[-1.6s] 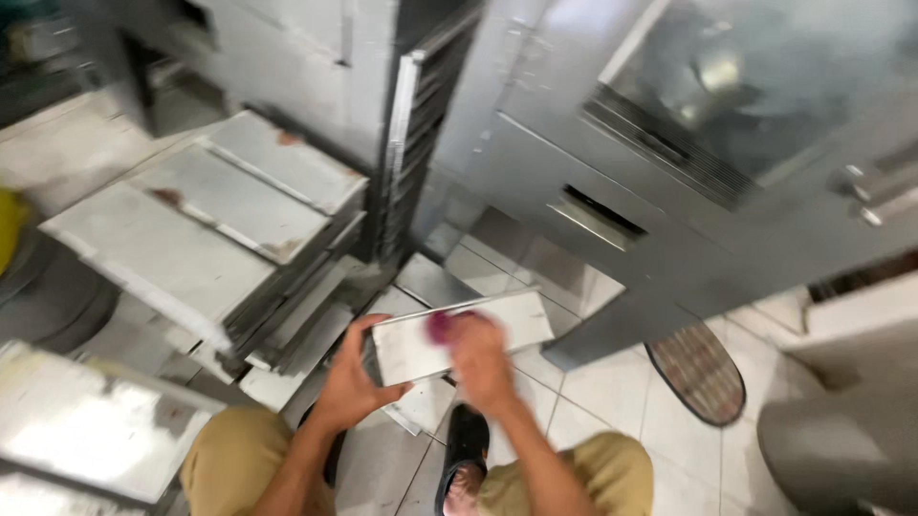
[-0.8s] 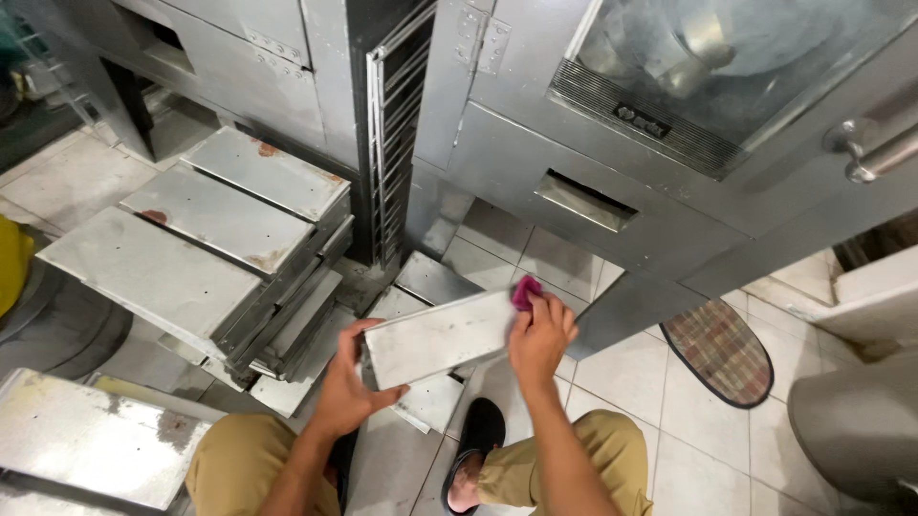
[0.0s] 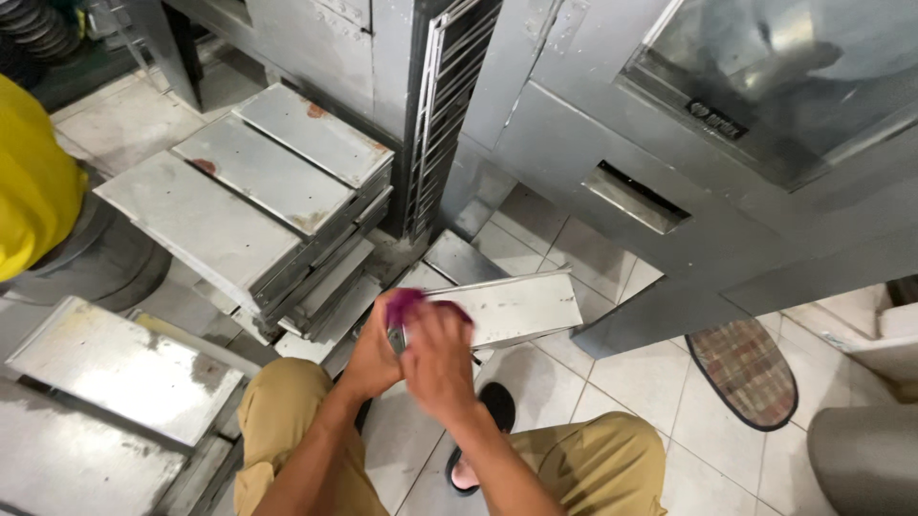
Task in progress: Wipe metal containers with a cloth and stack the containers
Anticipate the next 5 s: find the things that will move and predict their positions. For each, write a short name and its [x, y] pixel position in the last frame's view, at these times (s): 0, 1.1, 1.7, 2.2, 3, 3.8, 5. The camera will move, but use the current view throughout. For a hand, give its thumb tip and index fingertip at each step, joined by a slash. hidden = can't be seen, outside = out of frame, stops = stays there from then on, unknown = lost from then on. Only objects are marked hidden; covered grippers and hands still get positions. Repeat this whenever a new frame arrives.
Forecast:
silver metal triple loaf pan: [488, 314] [488, 313] [477, 315] [480, 316] [489, 315] [510, 313] [514, 323]
magenta cloth: [413, 307] [418, 331] [543, 308] [552, 311] [473, 298] [567, 282] [606, 327]
left hand: [431, 366]/[411, 301] [436, 372]/[409, 303] [429, 372]/[403, 304] [431, 373]/[401, 306] [435, 369]/[409, 306] [504, 376]/[478, 276] [463, 372]/[431, 307]
right hand: [425, 352]/[421, 324] [427, 354]/[413, 348] [527, 329]/[524, 316] [542, 330]/[535, 325] [482, 333]/[474, 311] [578, 307]/[564, 290] [624, 326]/[621, 308]

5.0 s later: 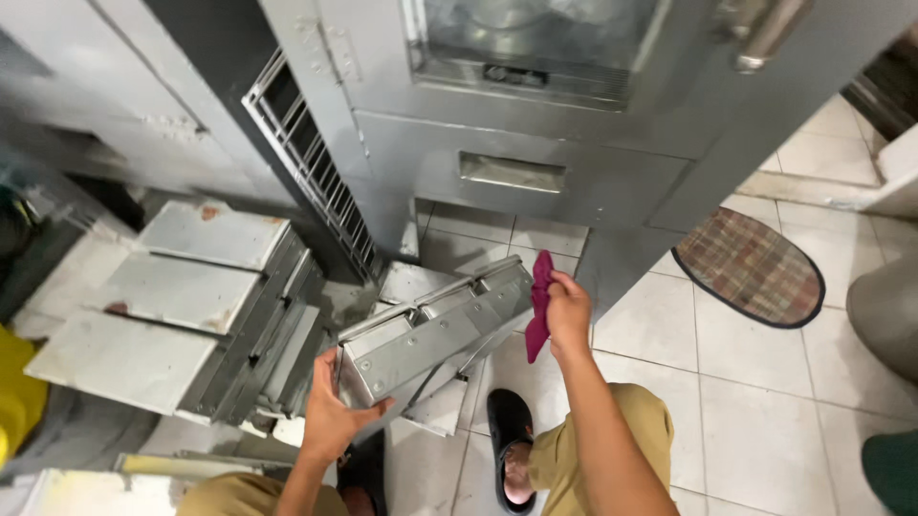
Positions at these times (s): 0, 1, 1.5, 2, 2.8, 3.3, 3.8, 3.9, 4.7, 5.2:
silver metal triple loaf pan: [436, 338] [407, 366] [406, 368] [405, 373] [408, 369] [411, 370] [407, 365] [406, 367] [412, 360] [419, 363]
magenta cloth: [539, 304] [351, 380] [364, 406] [390, 368] [397, 370] [420, 369] [332, 391] [389, 363] [350, 385] [369, 380]
left hand: [390, 410]/[345, 357] [367, 444]/[342, 377] [353, 449]/[332, 390] [354, 449]/[328, 379] [355, 443]/[324, 377] [359, 443]/[327, 377] [355, 440]/[326, 381] [356, 443]/[325, 380] [352, 436]/[317, 362] [362, 440]/[328, 372]
right hand: [554, 296]/[547, 279] [370, 408]/[346, 398] [385, 420]/[366, 419] [393, 387]/[364, 355] [403, 384]/[369, 330] [430, 378]/[407, 337] [366, 423]/[343, 407] [409, 384]/[391, 370] [382, 412]/[358, 398] [394, 398]/[374, 385]

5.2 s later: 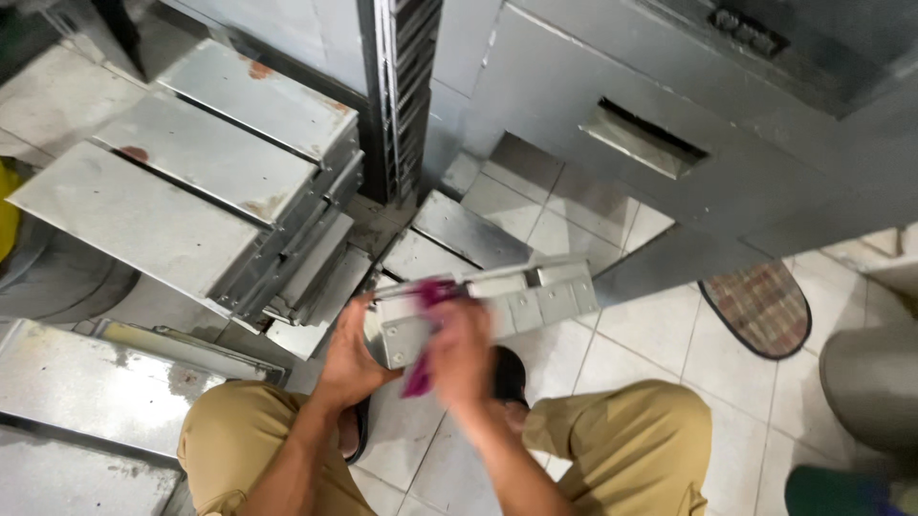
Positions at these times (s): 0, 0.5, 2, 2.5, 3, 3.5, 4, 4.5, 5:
magenta cloth: [429, 315] [484, 371] [484, 370] [414, 313] [500, 284] [594, 278] [508, 287] [426, 334] [447, 305]
left hand: [408, 375]/[383, 295] [409, 380]/[386, 300] [412, 383]/[391, 305] [405, 377]/[392, 319] [406, 374]/[385, 318] [409, 380]/[381, 313] stops
right hand: [450, 340]/[435, 322] [489, 351]/[472, 291] [488, 348]/[468, 305] [432, 362]/[411, 347] [478, 331]/[465, 310] [612, 301]/[615, 284] [520, 311]/[514, 301] [433, 366]/[424, 344] [465, 330]/[457, 322]

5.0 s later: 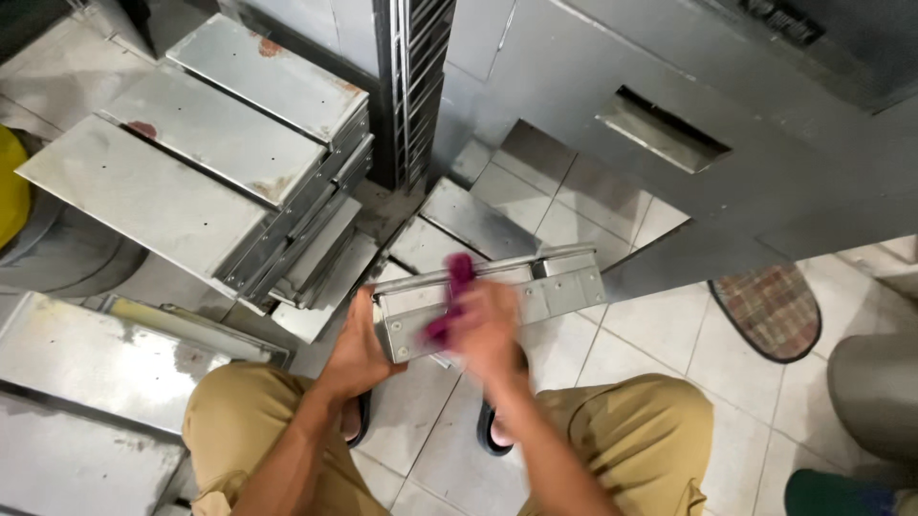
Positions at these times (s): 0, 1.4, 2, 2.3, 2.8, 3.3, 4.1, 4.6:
silver metal triple loaf pan: [488, 304] [475, 302] [475, 296] [482, 296] [461, 301] [465, 299] [481, 303] [459, 304]
magenta cloth: [453, 295] [507, 283] [591, 262] [589, 262] [585, 266] [619, 285] [559, 265] [541, 263]
left hand: [419, 367]/[386, 297] [400, 369]/[376, 304] [409, 366]/[369, 278] [405, 317]/[344, 257] [540, 345]/[538, 250] [517, 342]/[517, 257] [452, 378]/[417, 282] [439, 375]/[385, 279]
right hand: [470, 321]/[463, 313] [527, 306]/[525, 299] [597, 286]/[602, 281] [594, 284]/[603, 275] [592, 288]/[602, 279] [631, 297]/[634, 293] [570, 296]/[574, 282] [542, 295]/[548, 284]

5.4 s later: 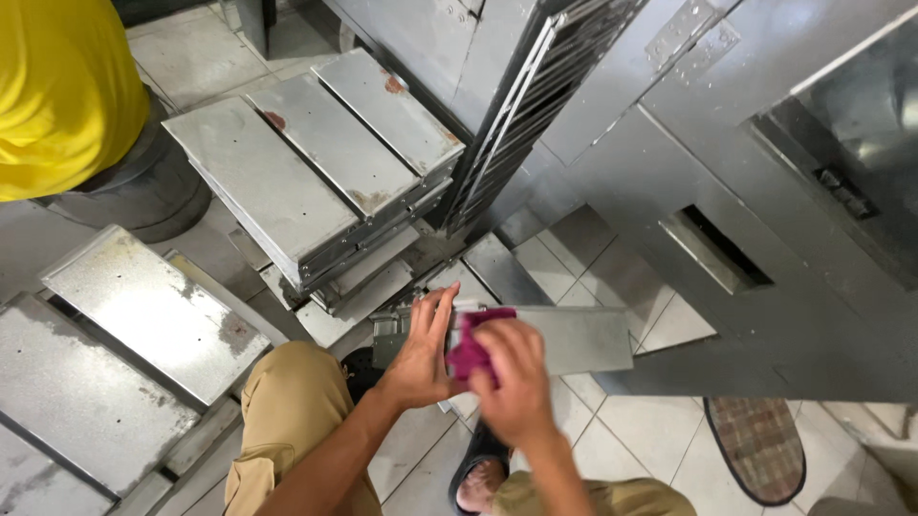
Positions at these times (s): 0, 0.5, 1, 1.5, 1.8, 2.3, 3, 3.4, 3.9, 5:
silver metal triple loaf pan: [522, 338] [528, 338] [544, 341] [529, 340] [525, 344] [540, 346] [533, 362] [527, 361] [525, 363] [545, 357]
magenta cloth: [475, 344] [476, 344] [527, 327] [611, 327] [593, 330] [508, 366] [553, 358] [484, 377] [661, 349] [640, 348]
left hand: [489, 390]/[459, 293] [487, 391]/[460, 297] [494, 392]/[471, 298] [483, 387]/[466, 300] [482, 387]/[456, 300] [475, 397]/[464, 312] [470, 405]/[458, 310] [468, 403]/[461, 318] [473, 404]/[463, 316] [503, 397]/[485, 324]
right hand: [486, 368]/[486, 342] [494, 364]/[488, 338] [528, 360]/[521, 341] [596, 348]/[597, 336] [585, 361]/[583, 357] [503, 393]/[504, 374] [563, 390]/[580, 357] [502, 407]/[502, 374] [680, 361]/[676, 348] [654, 359]/[647, 354]

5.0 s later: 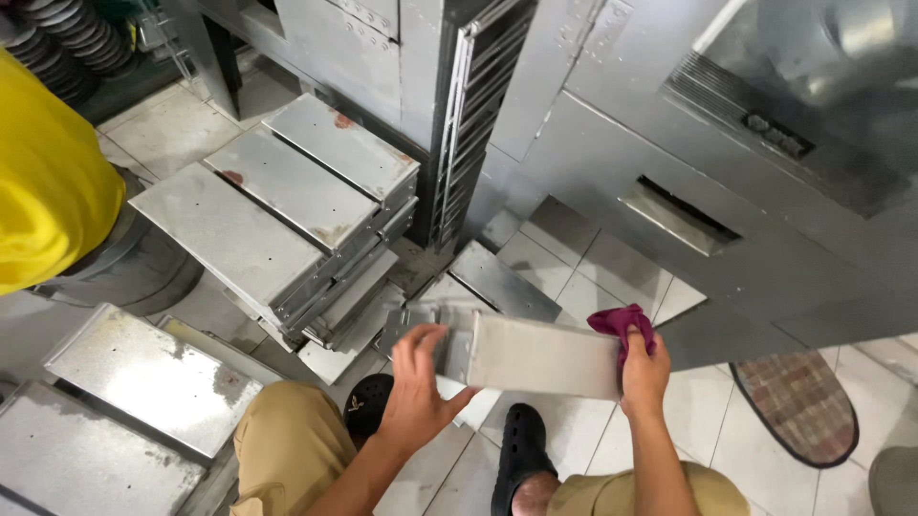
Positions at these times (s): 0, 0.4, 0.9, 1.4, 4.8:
silver metal triple loaf pan: [522, 353] [525, 376] [479, 422] [485, 406] hidden
magenta cloth: [622, 327] [617, 348] hidden hidden hidden
left hand: [480, 400]/[448, 331] [431, 358]/[438, 351] [386, 416]/[395, 429] [402, 461]/[384, 404] outside
right hand: [637, 335]/[632, 332] [631, 362]/[631, 360] [569, 406]/[547, 428] [573, 401]/[558, 414] unknown

